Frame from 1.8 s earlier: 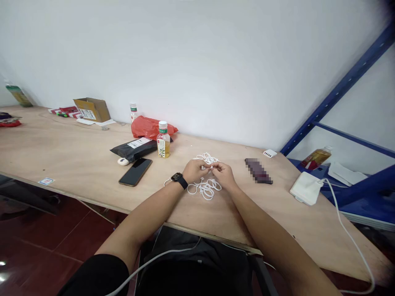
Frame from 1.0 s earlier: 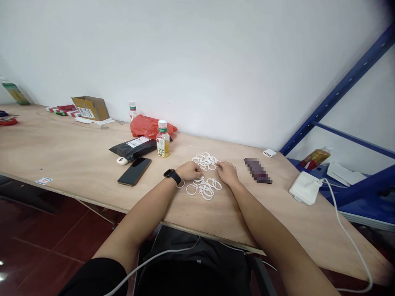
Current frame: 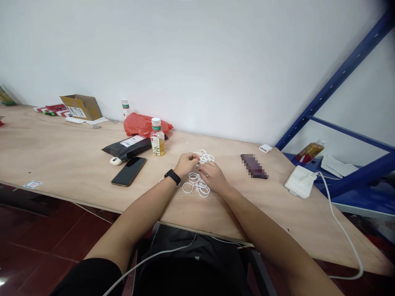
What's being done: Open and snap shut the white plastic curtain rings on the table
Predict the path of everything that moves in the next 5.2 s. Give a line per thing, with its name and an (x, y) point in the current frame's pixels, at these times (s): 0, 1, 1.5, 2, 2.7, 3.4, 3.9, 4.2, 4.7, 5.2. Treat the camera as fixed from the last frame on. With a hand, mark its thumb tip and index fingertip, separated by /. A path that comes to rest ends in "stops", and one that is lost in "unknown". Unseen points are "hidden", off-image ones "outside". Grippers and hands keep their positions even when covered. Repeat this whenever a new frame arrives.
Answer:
white plastic curtain ring: (199, 164) (201, 177) hidden hidden hidden hidden hidden hidden hidden hidden
white plastic curtain ring: hidden hidden (205, 160) (205, 163) (202, 172) hidden hidden hidden hidden hidden
white plastic curtain ring: hidden hidden hidden hidden hidden (211, 162) (208, 164) (207, 165) (198, 171) hidden
left hand: (198, 161)/(199, 161) (200, 172)/(203, 174) (202, 159)/(205, 154) (206, 160)/(207, 157) (200, 167)/(204, 170) (199, 161)/(202, 155) (207, 165)/(209, 168) (208, 166)/(207, 169) (198, 167)/(195, 171) (203, 168)/(195, 173)
right hand: (199, 171)/(195, 170) (211, 165)/(209, 162) (206, 166)/(204, 169) (212, 158)/(206, 170) (217, 160)/(214, 158) (212, 162)/(211, 159) (209, 165)/(207, 165) (210, 166)/(208, 165) (216, 165)/(210, 160) (217, 165)/(215, 163)

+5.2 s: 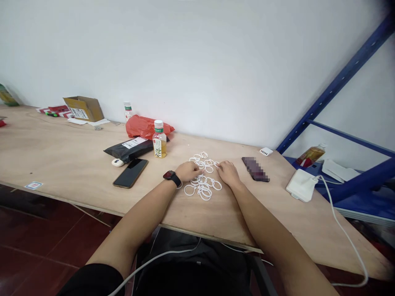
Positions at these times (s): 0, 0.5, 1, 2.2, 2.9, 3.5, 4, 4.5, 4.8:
white plastic curtain ring: (214, 164) (208, 163) (208, 165) (208, 175) hidden hidden hidden hidden hidden
left hand: (204, 170)/(196, 176) (207, 167)/(210, 159) (207, 164)/(207, 166) (208, 175)/(203, 178) (201, 162)/(204, 161) (199, 161)/(201, 162) (195, 166)/(197, 167) (194, 166)/(194, 168) (199, 165)/(200, 163)
right hand: (218, 167)/(216, 166) (210, 166)/(209, 168) (210, 168)/(206, 167) (213, 173)/(210, 171) (206, 172)/(200, 172) (202, 173)/(198, 174) (208, 172)/(203, 168) (208, 173)/(206, 168) (211, 169)/(210, 166)

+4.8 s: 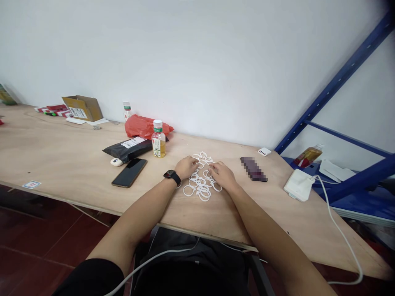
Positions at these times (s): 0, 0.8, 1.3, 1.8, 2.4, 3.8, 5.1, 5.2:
left hand: (198, 165)/(199, 163) (202, 172)/(195, 172) (200, 170)/(198, 171) (203, 166)/(205, 166) (209, 169)/(209, 168) (201, 165)/(200, 167) (211, 172)/(208, 173) (208, 167)/(206, 169)
right hand: (210, 169)/(209, 166) (207, 174)/(207, 175) (209, 171)/(209, 171) (208, 168)/(206, 167) (212, 169)/(209, 167) (215, 169)/(212, 167) (214, 170)/(210, 170) (215, 168)/(210, 165)

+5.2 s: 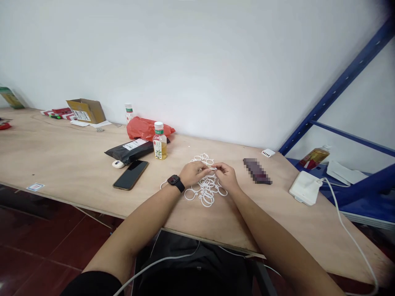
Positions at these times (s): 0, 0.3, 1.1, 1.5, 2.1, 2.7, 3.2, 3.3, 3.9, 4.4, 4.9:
left hand: (209, 169)/(208, 171) (194, 167)/(191, 163) (192, 169)/(193, 168) (206, 169)/(206, 168) (210, 172)/(209, 172) (212, 173)/(210, 174) (197, 169)/(196, 167) (196, 170)/(195, 168) (209, 168)/(206, 171) (208, 171)/(209, 171) (206, 173)/(207, 173)
right hand: (217, 171)/(212, 167) (217, 172)/(210, 168) (210, 173)/(206, 170) (210, 171)/(206, 167) (212, 172)/(206, 168) (215, 172)/(209, 170) (217, 171)/(209, 167) (216, 172)/(209, 167) (211, 172)/(207, 166) (210, 172)/(208, 172) (210, 173)/(207, 175)

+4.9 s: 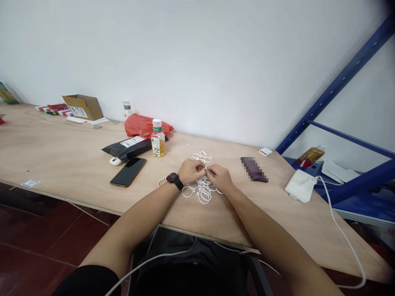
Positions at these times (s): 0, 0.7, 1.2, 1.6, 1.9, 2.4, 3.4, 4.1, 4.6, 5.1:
left hand: (204, 170)/(205, 170) (201, 171)/(203, 171) (198, 166)/(201, 167) (197, 170)/(198, 173) (195, 165)/(197, 162) (201, 165)/(206, 163) (196, 164)/(198, 168) (198, 160)/(201, 156) (198, 161)/(203, 157) (196, 163)/(200, 164)
right hand: (207, 170)/(205, 172) (204, 171)/(202, 173) (206, 167)/(204, 167) (200, 173)/(196, 170) (201, 174)/(197, 171) (209, 166)/(205, 163) (208, 164)/(205, 163) (204, 160)/(204, 163) (215, 162)/(209, 158) (211, 167)/(210, 166)

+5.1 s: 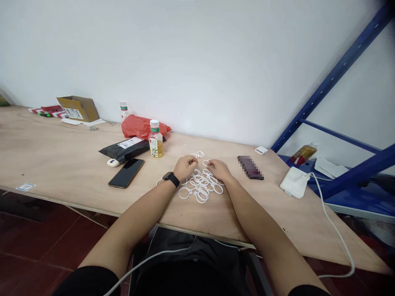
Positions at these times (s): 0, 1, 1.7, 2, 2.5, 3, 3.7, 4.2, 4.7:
white plastic curtain ring: (201, 154) (201, 154) (199, 155) (201, 156) (200, 158) (199, 161) (201, 161) (199, 163) (197, 164)
left hand: (194, 163)/(197, 164) (189, 155)/(192, 154) (190, 159)/(193, 158) (188, 157)/(193, 159) (199, 167)/(197, 172) (195, 163)/(197, 161) (200, 164)/(202, 162) (198, 164)/(199, 162) (193, 164)/(196, 164)
right hand: (208, 167)/(207, 165) (199, 167)/(195, 166) (201, 161)/(197, 158) (203, 161)/(200, 159) (201, 162)/(200, 162) (202, 164)/(201, 164) (203, 162)/(201, 163) (200, 163)/(198, 164) (199, 166)/(196, 165)

